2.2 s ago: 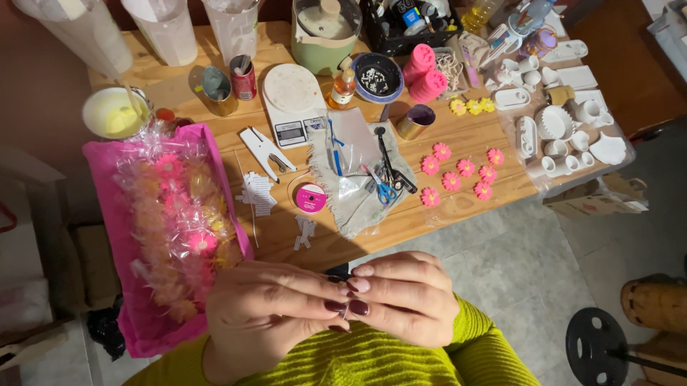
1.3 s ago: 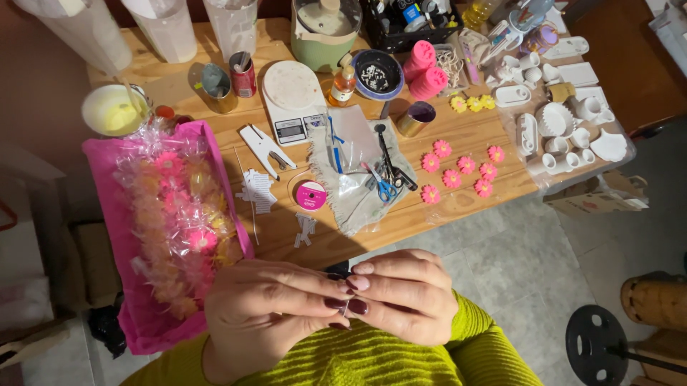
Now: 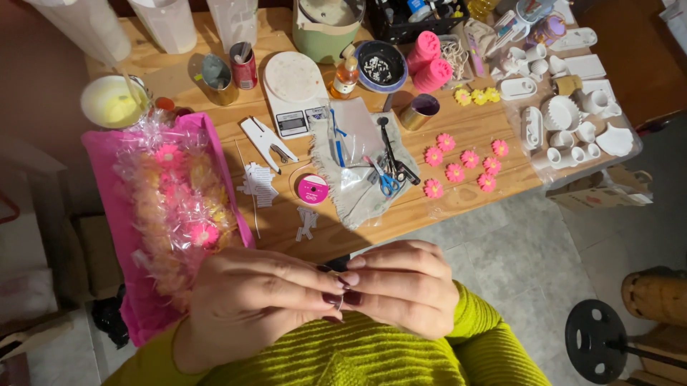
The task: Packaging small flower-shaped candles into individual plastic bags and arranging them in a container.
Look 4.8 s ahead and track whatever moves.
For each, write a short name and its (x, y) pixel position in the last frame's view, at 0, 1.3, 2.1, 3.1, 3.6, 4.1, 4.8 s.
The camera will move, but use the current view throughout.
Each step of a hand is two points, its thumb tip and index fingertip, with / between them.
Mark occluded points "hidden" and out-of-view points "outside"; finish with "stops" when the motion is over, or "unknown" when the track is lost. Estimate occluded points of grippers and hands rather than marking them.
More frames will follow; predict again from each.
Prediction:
small clear plastic bag: (365, 206) (365, 206) (365, 206) (365, 206) (365, 206) (369, 206) (373, 220)
small white paper label: hidden hidden (401, 179) (379, 234) (375, 233) (379, 233) (382, 232)
left hand: (327, 311)/(326, 305) (238, 238)/(228, 224) (376, 243)/(371, 219) (376, 270)/(369, 242) (376, 267)/(373, 241) stops
right hand: (350, 306)/(353, 294) (274, 181)/(276, 175) (413, 178)/(411, 176) (379, 228)/(377, 225) (377, 229)/(379, 225) (375, 229)/(391, 225) (386, 209)/(393, 211)

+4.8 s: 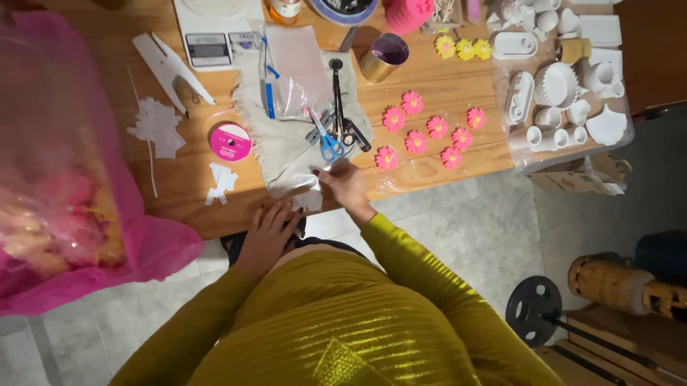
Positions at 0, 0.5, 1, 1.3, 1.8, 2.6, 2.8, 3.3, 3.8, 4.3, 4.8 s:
small clear plastic bag: (304, 182) (315, 181) (293, 187) (272, 194) (234, 198) (274, 203) (293, 180) (334, 139) (339, 115) (345, 83) (354, 38)
left hand: (294, 240)/(298, 212) (305, 222)/(309, 187) (278, 164)/(284, 161) (266, 182)/(270, 173) (243, 200)/(250, 173) (257, 210)/(250, 202) (280, 190)/(263, 189) (304, 193)/(307, 186) (286, 176)/(293, 168) (289, 142)/(289, 127) (321, 98)/(337, 83)
right hand: (318, 172)/(328, 174) (331, 183)/(336, 183) (334, 194)/(353, 178) (277, 221)/(296, 193) (263, 219)/(264, 209) (282, 237)/(290, 230) (295, 233)/(300, 222) (352, 171)/(353, 168) (434, 77)/(430, 72) (446, 39)/(468, 42) (465, 62)/(476, 49)

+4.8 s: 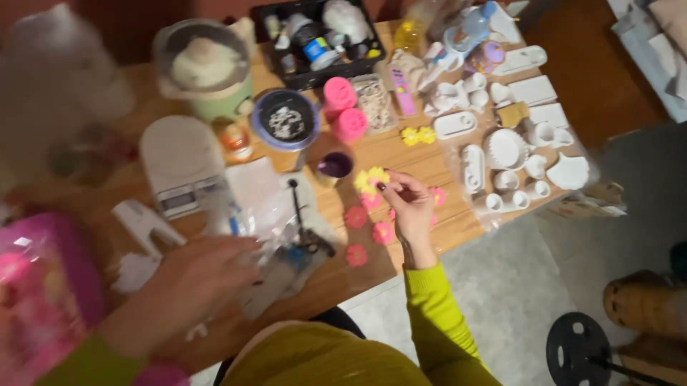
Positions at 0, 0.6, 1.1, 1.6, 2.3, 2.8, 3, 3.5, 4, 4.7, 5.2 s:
yellow flower candle: (371, 180) (189, 333) (150, 377) outside (242, 318) (255, 312) stops
small clear plastic bag: (249, 241) (154, 348) outside outside (240, 309) (260, 301) stops
small gray metal tool: hidden hidden hidden hidden hidden hidden hidden hidden (308, 278) (279, 297) (256, 291)
left hand: (240, 283)/(251, 267) (148, 354)/(153, 345) (149, 379)/(148, 371) outside (239, 300)/(245, 288) (249, 294)/(256, 291) (253, 296)/(260, 293) (244, 298)/(241, 272) (252, 297)/(262, 286) (266, 302)/(278, 284) (256, 307)/(268, 278)
right hand: (382, 190)/(387, 180) (196, 346)/(182, 340) outside outside/(210, 375) (266, 283)/(262, 283) (301, 270)/(287, 259) (298, 254)/(284, 247) (300, 256)/(294, 247) (335, 281)/(332, 277) (303, 294)/(303, 293) (311, 275)/(309, 270)

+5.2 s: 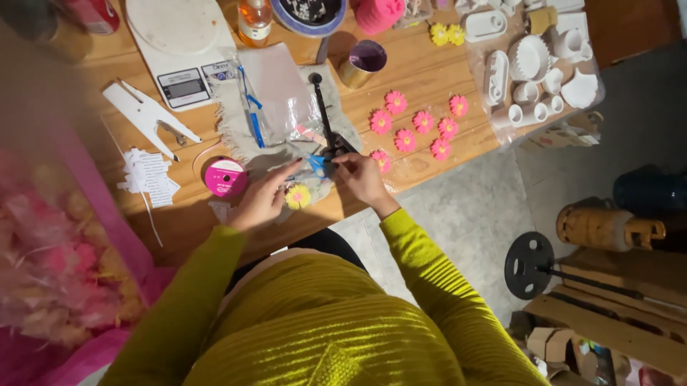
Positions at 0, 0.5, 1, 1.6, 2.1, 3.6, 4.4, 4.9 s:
black wick trimmer scissors: (324, 116) (318, 117) (321, 119) (305, 167) (260, 177) (272, 203) (320, 110) (323, 108)
thin pale pink ribbon piece: hidden hidden (205, 150) (254, 211) (258, 202) (225, 193) (259, 208) (281, 181)
left hand: (282, 193)/(298, 162) (135, 220)/(134, 205) (194, 171)/(188, 174) (240, 223)/(241, 226) (251, 202)/(246, 197) (220, 203)/(235, 178) (249, 208)/(244, 182) (245, 165)/(232, 150)
right hand: (338, 167)/(335, 161) (326, 155)/(338, 155) (328, 152)/(338, 152) (315, 208)/(301, 201) (281, 215)/(267, 212) (311, 213)/(309, 215) (334, 145)/(343, 141) (311, 191)/(305, 196)

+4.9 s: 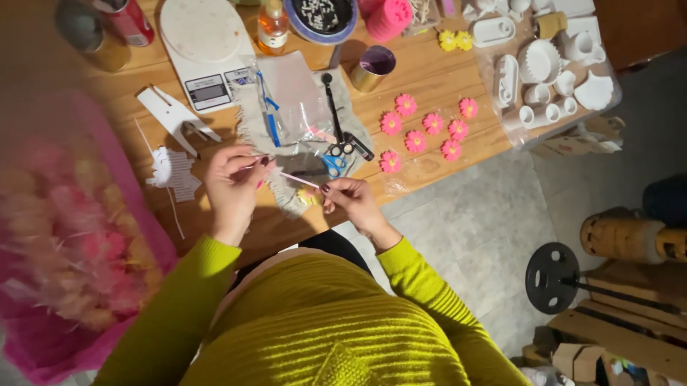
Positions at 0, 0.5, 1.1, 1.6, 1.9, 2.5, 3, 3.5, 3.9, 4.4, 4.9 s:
yellow flower candle: (308, 196) (308, 196) (308, 196) (308, 196) (324, 205) (315, 200) stops
small clear plastic bag: (307, 186) (307, 186) (307, 186) (312, 188) (320, 193) (316, 187) (310, 184) stops
thin pale pink ribbon piece: (298, 180) (311, 176) (298, 165) (303, 178) (308, 184) (303, 186) (310, 183) (303, 181) (305, 189) (308, 189) (310, 183)
left hand: (265, 165)/(253, 150) (293, 189)/(294, 189) (276, 140)/(278, 140) (294, 179)/(295, 178) (304, 195)/(301, 186) (299, 197)/(298, 186) (297, 192)/(292, 184) (283, 186)/(281, 184) (291, 202)/(297, 192) (294, 194)/(300, 192) (306, 186)/(306, 175)
right hand: (326, 191)/(320, 195) (326, 187)/(329, 182) (318, 182)/(321, 174) (316, 181)/(317, 165) (319, 184)/(314, 170) (336, 164)/(314, 159) (333, 189)/(335, 186) (327, 188)/(330, 185) (322, 194)/(323, 190) (325, 191)/(320, 189) (317, 182)/(317, 169)

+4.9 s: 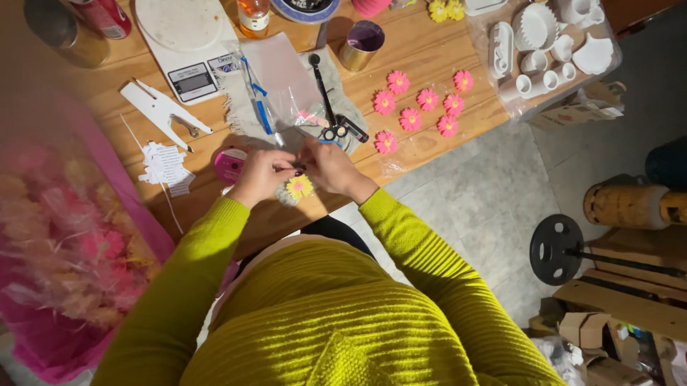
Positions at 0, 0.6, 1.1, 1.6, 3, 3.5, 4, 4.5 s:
left hand: (295, 172)/(294, 160) (294, 168)/(293, 163) (284, 168)/(285, 166) (288, 179)/(286, 174) (288, 183)/(290, 170) (268, 185)/(272, 178) (257, 178)/(264, 173) (296, 172)/(297, 175)
right hand: (306, 167)/(304, 153) (305, 167)/(306, 157) (311, 180)/(309, 180) (298, 177)/(296, 180) (299, 178)/(300, 177) (317, 169)/(319, 169) (329, 168)/(332, 166) (311, 182)/(312, 183)

